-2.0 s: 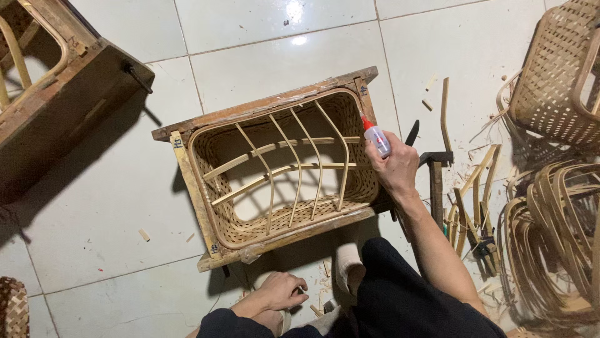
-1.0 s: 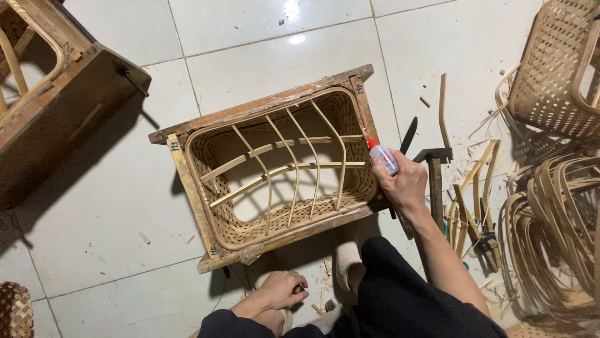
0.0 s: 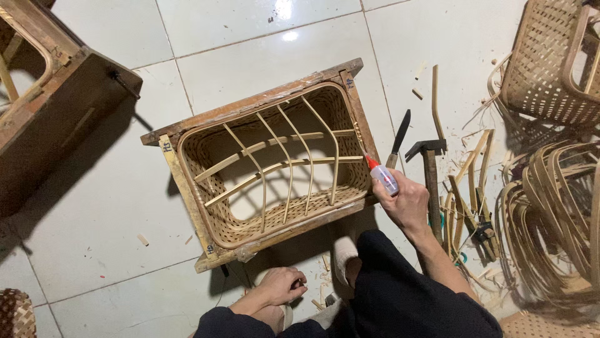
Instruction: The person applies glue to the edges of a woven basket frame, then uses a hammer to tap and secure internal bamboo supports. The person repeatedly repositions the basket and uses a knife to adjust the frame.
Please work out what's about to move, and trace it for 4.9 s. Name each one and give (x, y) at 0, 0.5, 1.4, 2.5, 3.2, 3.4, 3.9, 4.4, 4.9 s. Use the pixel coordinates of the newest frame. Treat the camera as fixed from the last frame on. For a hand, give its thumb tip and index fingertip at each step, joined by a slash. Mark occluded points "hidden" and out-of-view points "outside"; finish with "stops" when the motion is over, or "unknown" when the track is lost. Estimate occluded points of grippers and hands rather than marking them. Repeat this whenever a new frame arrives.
small glue bottle with red nozzle: (382, 177) (388, 198) (379, 207) (365, 202) (351, 203) (348, 205) (323, 211) (325, 208) (299, 216)
left hand: (303, 292)/(300, 285) (303, 289)/(301, 283) (302, 289)/(300, 282) (302, 289)/(300, 283) (303, 289)/(301, 283) (300, 282)/(297, 277) (301, 281)/(300, 275) (192, 210)/(172, 196) (196, 209)/(184, 196)
right hand: (375, 180)/(383, 172) (380, 199)/(387, 188) (386, 215)/(374, 195) (378, 195)/(358, 188) (374, 196)/(345, 186) (371, 197)/(342, 187) (345, 209)/(314, 196) (350, 199)/(318, 191) (322, 210)/(291, 201)

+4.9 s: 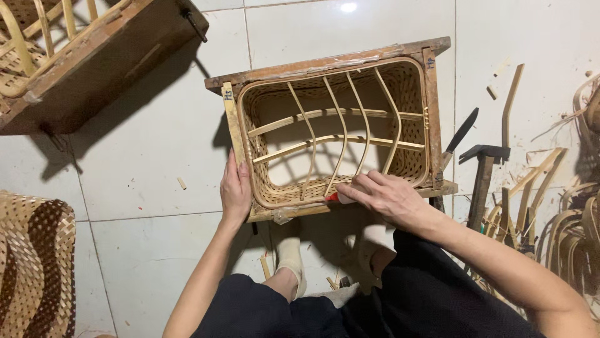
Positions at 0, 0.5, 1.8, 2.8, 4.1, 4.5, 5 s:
small glue bottle with red nozzle: (343, 196) (339, 195) (315, 198) (274, 216) (269, 194) (265, 187) (265, 180)
left hand: (242, 162)/(232, 147) (242, 162)/(231, 148) (240, 161)/(230, 146) (244, 174)/(244, 164) stops
right hand: (368, 196)/(340, 179) (365, 192)/(335, 177) (342, 189)/(312, 182) (271, 219)/(270, 222) (267, 196)/(267, 204) (262, 186)/(263, 196) (264, 177)/(266, 188)

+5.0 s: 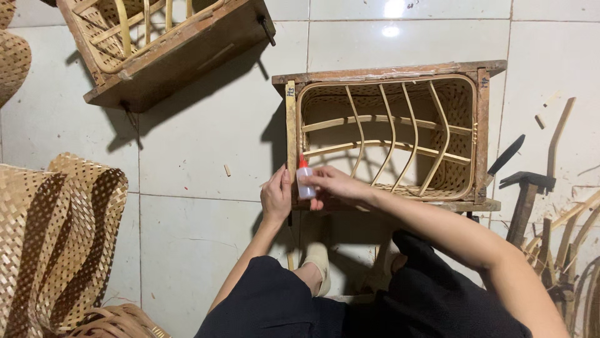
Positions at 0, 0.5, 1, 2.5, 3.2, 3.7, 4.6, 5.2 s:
small glue bottle with red nozzle: (305, 180) (300, 157) (298, 159) (309, 145) (355, 84) (368, 80) (392, 79) (412, 76)
right hand: (305, 177)/(304, 188) (297, 155)/(296, 165) (297, 157)/(294, 167) (311, 144)/(306, 146) (374, 77)/(354, 69) (379, 82)/(367, 66) (404, 81)/(390, 64) (423, 83)/(411, 65)

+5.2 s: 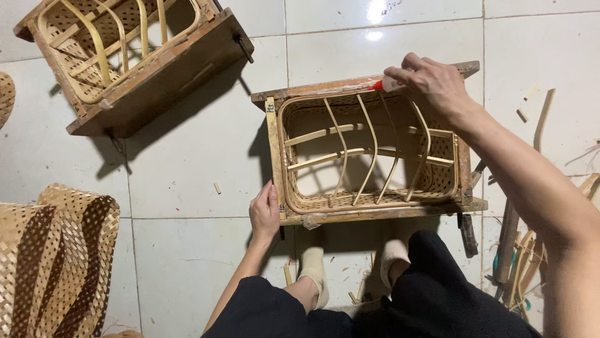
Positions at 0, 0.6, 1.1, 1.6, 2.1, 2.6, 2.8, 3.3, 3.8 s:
small glue bottle with red nozzle: (389, 84) (398, 85) (417, 83) (430, 79) (434, 85) (450, 85) (443, 82) (433, 83) (451, 85)
right hand: (400, 90)/(388, 74) (414, 85)/(395, 71) (422, 92)/(413, 70) (433, 90)/(426, 68) (444, 92)/(431, 74) (457, 94)/(448, 75) (449, 86)/(439, 71) (443, 84)/(430, 72) (456, 96)/(446, 74)

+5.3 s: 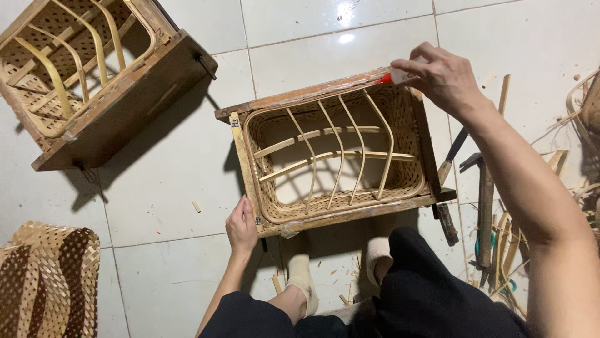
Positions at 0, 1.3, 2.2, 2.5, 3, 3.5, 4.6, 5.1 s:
small glue bottle with red nozzle: (398, 76) (409, 72) (461, 78) (459, 99) (450, 109) (450, 109) (450, 109) (447, 102)
woven basket in wooden clamp frame: (334, 155) (334, 155) (334, 155) (334, 155) (337, 151) (335, 141) (335, 120) (329, 75)
left hand: (246, 201)/(246, 193) (246, 202)/(246, 195) (237, 200)/(237, 190) (235, 191)/(237, 184) (240, 195)/(239, 178) (222, 190)/(220, 181) (228, 183)/(223, 174) (249, 183)/(235, 170)
right hand: (404, 81)/(393, 66) (417, 74)/(402, 59) (457, 95)/(466, 73) (449, 107)/(461, 97) (434, 136)/(429, 133) (453, 149)/(450, 138) (447, 140)/(476, 123) (439, 110)/(449, 98)

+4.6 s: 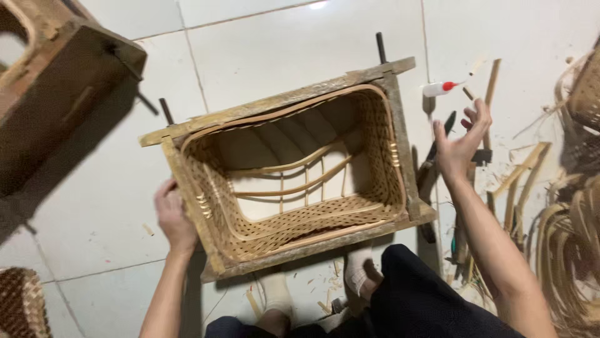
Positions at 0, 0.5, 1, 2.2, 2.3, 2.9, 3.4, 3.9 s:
small glue bottle with red nozzle: (437, 89) (436, 78) (327, 175) (335, 180) (329, 183) (322, 187) (292, 199) (285, 201)
woven basket in wooden clamp frame: (289, 174) (273, 116) (264, 128) (270, 136) stops
left hand: (185, 195)/(177, 185) (206, 202)/(186, 188) (224, 207)/(210, 190) (230, 204)/(227, 199) (229, 204)/(228, 197) (227, 201)/(225, 191) (226, 204)/(227, 193) (223, 204)/(224, 194)
right hand: (435, 125)/(468, 106) (427, 87)/(439, 73) (345, 159)/(318, 157) (353, 174)/(345, 171) (343, 175)/(333, 169) (337, 180)/(327, 174) (312, 193)/(298, 188) (301, 198)/(291, 192)

